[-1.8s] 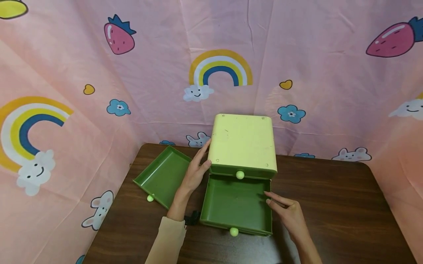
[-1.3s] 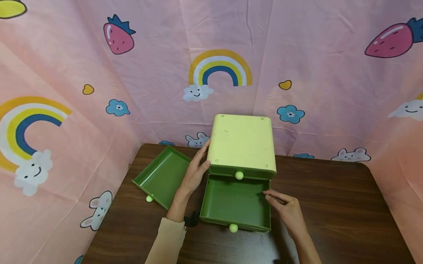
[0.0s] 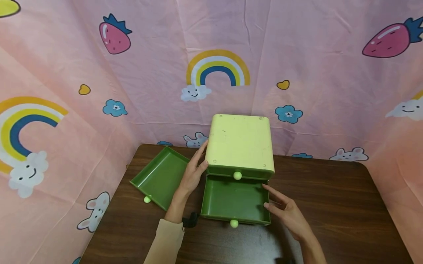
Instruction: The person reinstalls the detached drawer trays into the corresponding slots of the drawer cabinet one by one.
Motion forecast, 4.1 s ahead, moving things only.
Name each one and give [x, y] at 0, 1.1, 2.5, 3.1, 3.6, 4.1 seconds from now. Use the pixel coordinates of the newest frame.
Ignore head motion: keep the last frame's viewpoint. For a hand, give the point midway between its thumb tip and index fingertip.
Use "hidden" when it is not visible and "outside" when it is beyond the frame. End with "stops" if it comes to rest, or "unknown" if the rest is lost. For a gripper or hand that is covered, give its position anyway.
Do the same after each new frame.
green drawer tray with knob: [235, 199] [235, 196] [236, 191] [236, 190] [236, 188] [237, 186]

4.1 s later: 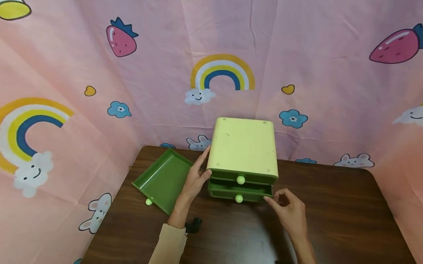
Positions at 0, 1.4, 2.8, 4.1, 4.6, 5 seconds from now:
left hand: [203, 156] [204, 156] [197, 157] [187, 167] [183, 166] [178, 168]
right hand: [263, 198] [264, 183] [271, 179] [264, 168] [262, 167] [258, 166]

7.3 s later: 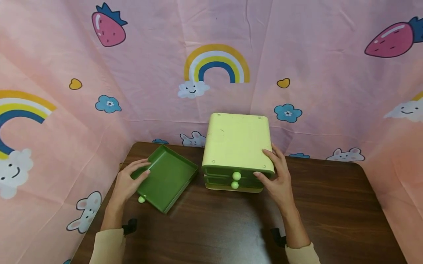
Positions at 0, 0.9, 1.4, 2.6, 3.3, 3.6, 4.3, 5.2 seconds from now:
green drawer tray with knob: [162, 177] [162, 178] [162, 178] [161, 178] [162, 182] [162, 184] [164, 187] hidden
left hand: [143, 167] [139, 169] [137, 169] [135, 171] [132, 176] [131, 179] [133, 185] unknown

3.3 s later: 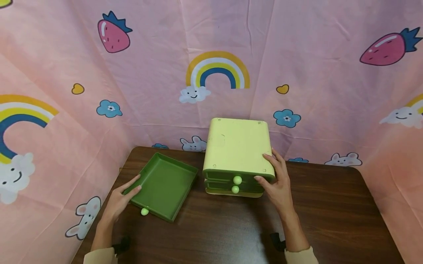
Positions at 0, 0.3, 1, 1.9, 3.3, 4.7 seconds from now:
green drawer tray with knob: [163, 186] [162, 188] [165, 191] hidden [171, 212] [177, 222]
left hand: [132, 180] [131, 183] [133, 190] unknown

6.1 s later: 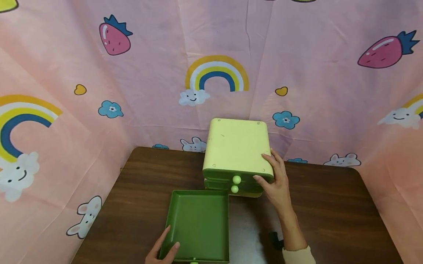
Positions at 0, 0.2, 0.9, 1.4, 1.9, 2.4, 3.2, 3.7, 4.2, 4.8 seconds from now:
green drawer tray with knob: [198, 226] [203, 227] [215, 226] [221, 226] [227, 227] [232, 225] [233, 224] [233, 222] [231, 221] [230, 218]
left hand: [168, 233] [172, 233] [185, 232] [192, 231] [198, 232] [203, 232] [204, 230] [205, 228] [203, 228] [203, 224]

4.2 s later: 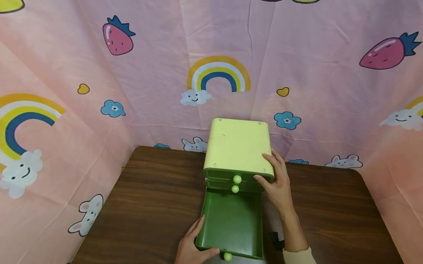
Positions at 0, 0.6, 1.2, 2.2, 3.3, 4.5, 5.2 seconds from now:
green drawer tray with knob: [231, 221] [230, 218] [230, 217] [232, 214] [234, 209] [234, 205] [234, 204]
left hand: [203, 227] [204, 224] [204, 223] [206, 219] [209, 214] [206, 208] [205, 206]

